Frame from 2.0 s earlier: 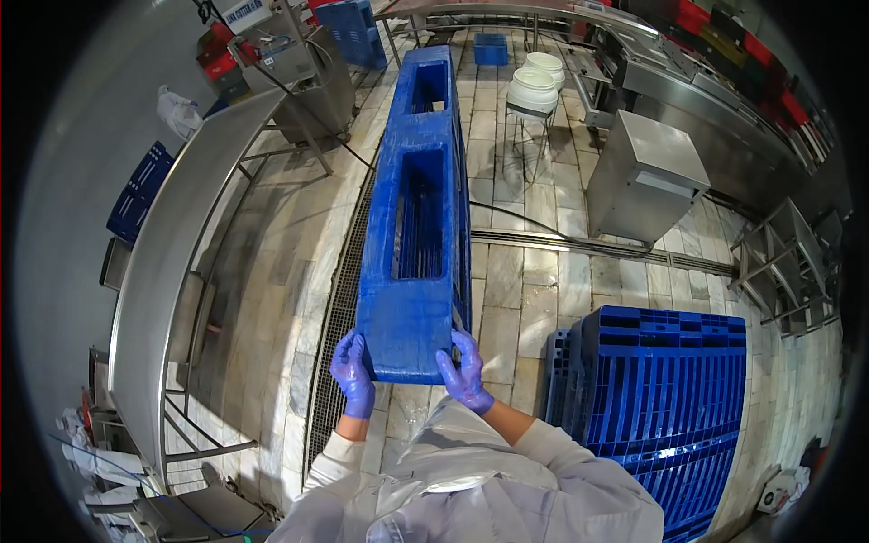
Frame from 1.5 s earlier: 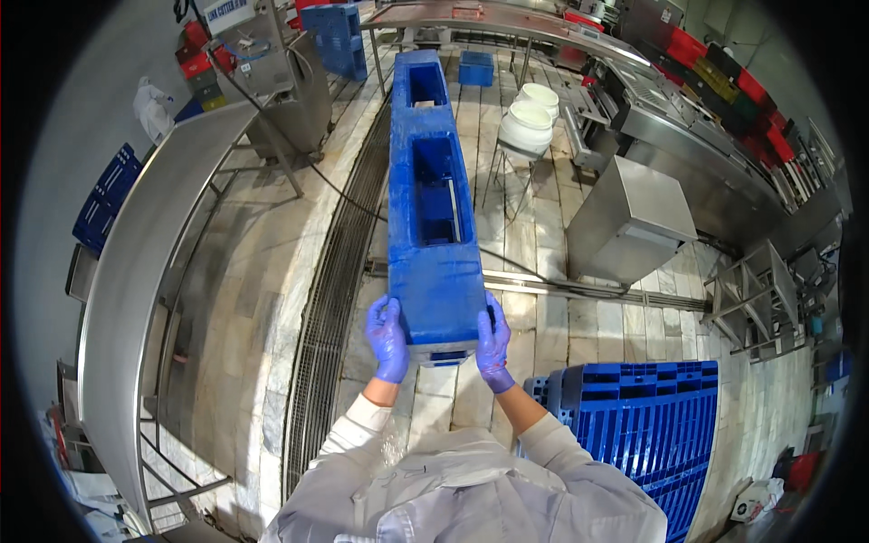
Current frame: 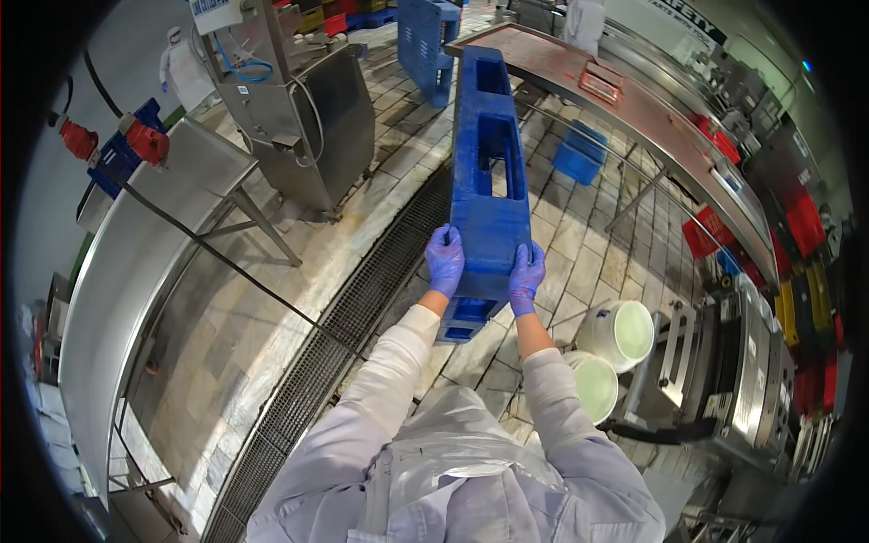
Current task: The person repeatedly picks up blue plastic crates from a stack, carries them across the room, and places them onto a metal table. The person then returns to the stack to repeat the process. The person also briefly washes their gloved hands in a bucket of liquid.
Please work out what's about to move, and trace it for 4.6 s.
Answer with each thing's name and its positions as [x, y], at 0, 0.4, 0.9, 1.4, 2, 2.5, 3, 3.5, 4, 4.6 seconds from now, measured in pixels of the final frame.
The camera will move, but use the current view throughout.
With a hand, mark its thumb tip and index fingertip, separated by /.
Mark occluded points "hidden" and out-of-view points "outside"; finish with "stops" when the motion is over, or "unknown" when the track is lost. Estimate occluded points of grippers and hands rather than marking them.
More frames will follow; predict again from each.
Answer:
dark blue plastic pallet: [489, 170] [469, 164] [462, 170] [442, 135] [426, 101] [428, 77] [411, 62] [386, 53] [358, 51] [310, 51]
left hand: [455, 227]/[451, 224] [438, 202]/[435, 206] [436, 240]/[435, 240] [446, 183]/[440, 183] [453, 114]/[449, 117] [470, 80]/[465, 84] [458, 58]/[450, 62] [422, 45]/[416, 49] [384, 30]/[381, 33] [324, 22]/[317, 29]
right hand: [522, 244]/[528, 242] [499, 219]/[510, 216] [503, 252]/[509, 246] [502, 186]/[505, 185] [497, 111]/[500, 109] [500, 79]/[500, 79] [481, 53]/[481, 51] [445, 40]/[445, 41] [399, 24]/[399, 26] [369, 30]/[371, 28]

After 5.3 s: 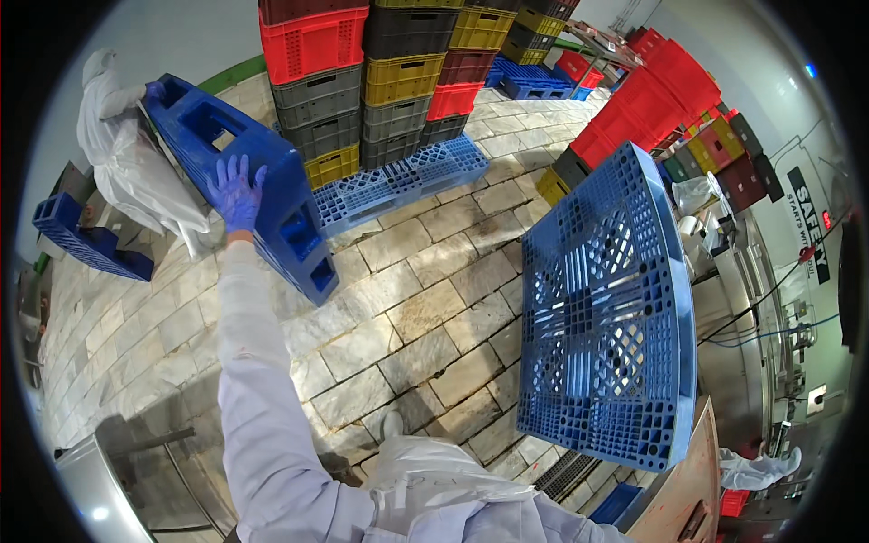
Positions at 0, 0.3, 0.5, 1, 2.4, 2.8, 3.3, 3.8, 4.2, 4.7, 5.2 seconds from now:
dark blue plastic pallet: [244, 176] [231, 154] [215, 149] [198, 122] [199, 79] stops
left hand: [269, 168]/[239, 155] [245, 154]/[222, 126] [223, 145]/[202, 120] [195, 109]/[184, 90] [156, 244]/[154, 235] [135, 267]/[133, 272] [147, 228]/[146, 227] [178, 226]/[177, 224] [279, 185]/[278, 190] [321, 259]/[328, 251] [507, 209]/[501, 214]
right hand: [538, 495]/[538, 497] [519, 459]/[517, 459] [489, 376]/[490, 376] [418, 273]/[424, 275] [270, 192]/[273, 196] [258, 206]/[261, 208] [248, 196]/[251, 200] [274, 345]/[283, 354] [241, 426]/[242, 431] [378, 454]/[381, 461] [567, 396]/[588, 416]

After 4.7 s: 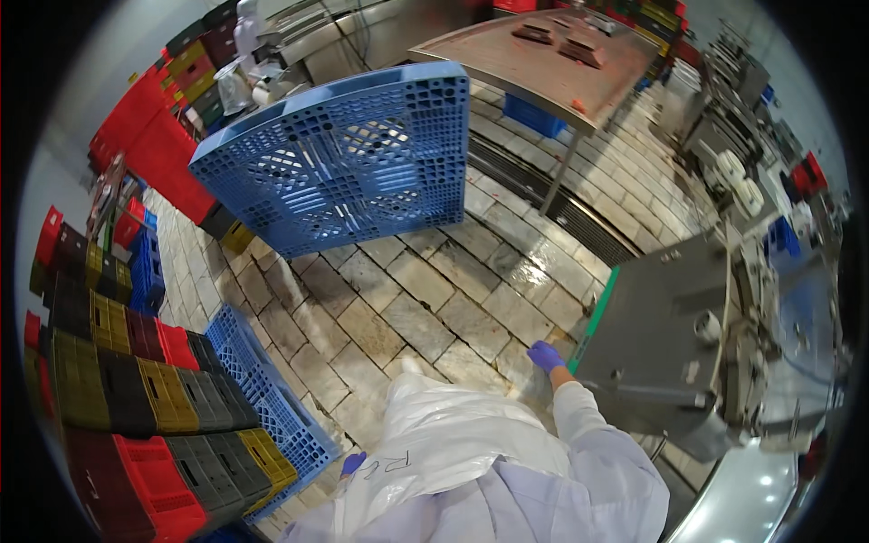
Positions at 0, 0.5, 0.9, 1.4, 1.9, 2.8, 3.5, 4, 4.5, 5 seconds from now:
light blue lattice plastic pallet: [350, 163] [350, 163] [346, 180] [342, 200] [371, 217] [374, 303] [357, 416] [352, 416] [351, 413] [340, 393]
left hand: [367, 457]/[358, 452] [271, 295]/[277, 300] [260, 151]/[258, 134] [252, 156]/[257, 151] [256, 198]/[261, 188] [338, 354]/[324, 344] [396, 485]/[372, 499] [378, 508]/outside [419, 496]/[397, 510] [400, 439]/[324, 473]
right hand: [526, 351]/[532, 346] [426, 202]/[442, 177] [393, 102]/[393, 77] [396, 113]/[391, 107] [420, 137]/[408, 135] [347, 157]/[340, 164] [295, 267]/[283, 280] [292, 267]/[276, 279] [218, 202]/[205, 199] [214, 166]/[202, 188]

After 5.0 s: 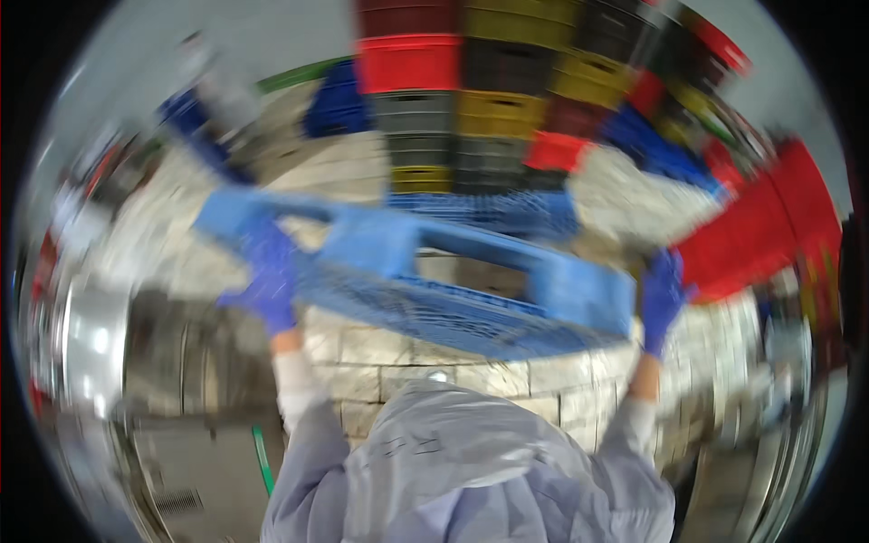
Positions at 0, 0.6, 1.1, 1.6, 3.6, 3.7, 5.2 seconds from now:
light blue lattice plastic pallet: [407, 278] [442, 269] [467, 272] [464, 272] [214, 223] [211, 220] [167, 169]
left hand: [224, 292]/[264, 225] [312, 255]/[362, 207] [328, 249]/[321, 237] [342, 242]/[339, 235] [276, 296]/[244, 294] [272, 296]/[243, 294] [175, 197]/[164, 198]
right hand: [688, 285]/[672, 256] [696, 299]/[665, 239] [670, 274]/[676, 268] [670, 307]/[663, 291] [288, 263]/[292, 241] [287, 264]/[291, 242] [188, 181]/[187, 173]

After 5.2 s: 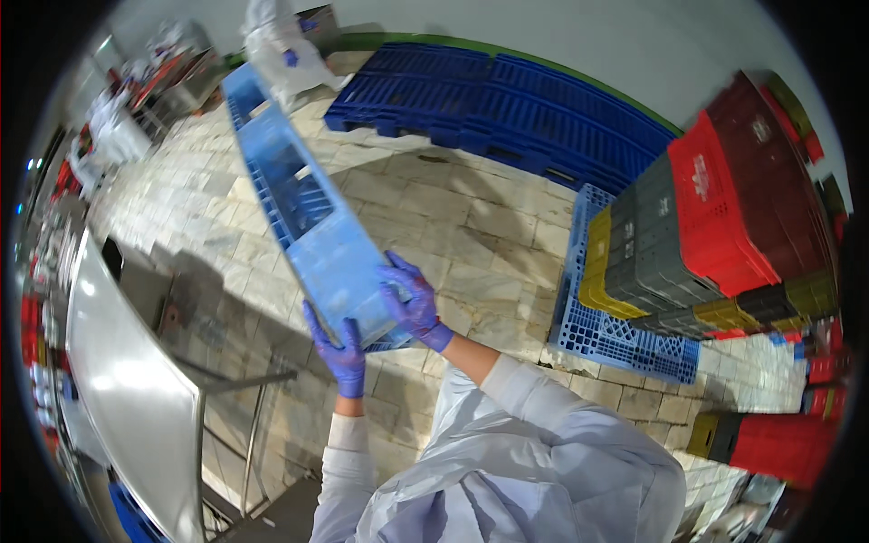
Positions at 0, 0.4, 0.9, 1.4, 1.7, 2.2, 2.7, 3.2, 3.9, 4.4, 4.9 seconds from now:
light blue lattice plastic pallet: [306, 210] [328, 169] [315, 163] [276, 169] [275, 168] [280, 173] [276, 177] [268, 181] [277, 182] [277, 182] [275, 174]
left hand: [348, 320]/[308, 304] [333, 276]/[297, 267] [336, 278]/[293, 263] [266, 295]/[233, 291] [253, 339]/[222, 351] [269, 347]/[237, 357] [274, 337]/[240, 347] [275, 313]/[238, 318] [277, 325]/[237, 329] [285, 302]/[257, 305] [291, 233]/[300, 233]
right hand: [386, 290]/[385, 270] [366, 267]/[368, 220] [487, 288]/[497, 278] [387, 250]/[389, 212] [330, 280]/[321, 255] [331, 290]/[323, 268] [327, 288]/[316, 259] [334, 282]/[327, 254] [443, 227]/[448, 210] [417, 232]/[417, 208] [365, 245]/[369, 221]

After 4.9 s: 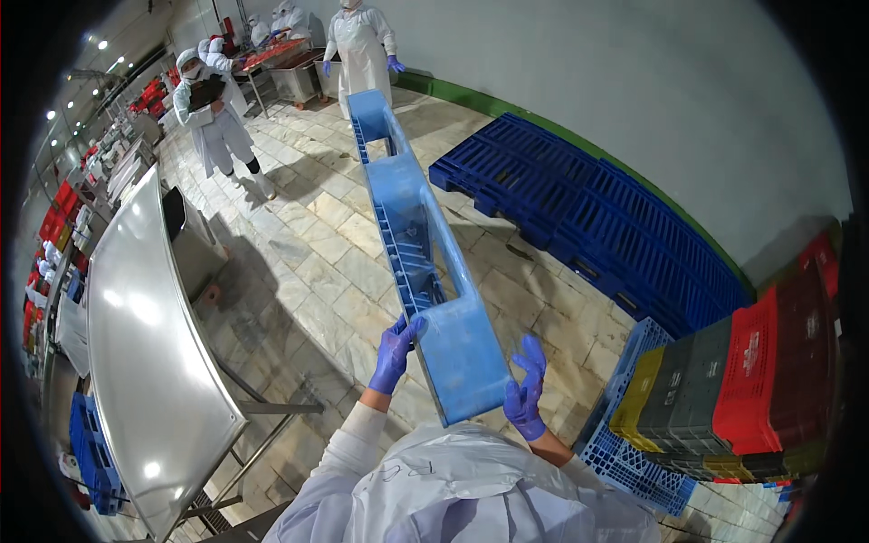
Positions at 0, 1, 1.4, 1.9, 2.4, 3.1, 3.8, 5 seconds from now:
light blue lattice plastic pallet: [421, 255] [429, 182] [431, 187] [536, 81] stops
left hand: [420, 322]/[420, 317] [398, 199]/[403, 200] [372, 194]/[375, 191] [530, 114]/[537, 100] [599, 224]/[602, 223] [526, 212]/[518, 211] [536, 215]/[531, 215] [543, 209]/[541, 210]
right hand: [511, 380]/[517, 356] [476, 218]/[490, 198] [575, 223]/[590, 206] [642, 255]/[657, 255] [586, 339]/[588, 348] [585, 345]/[588, 345] [619, 307]/[619, 314] [635, 265]/[637, 269]

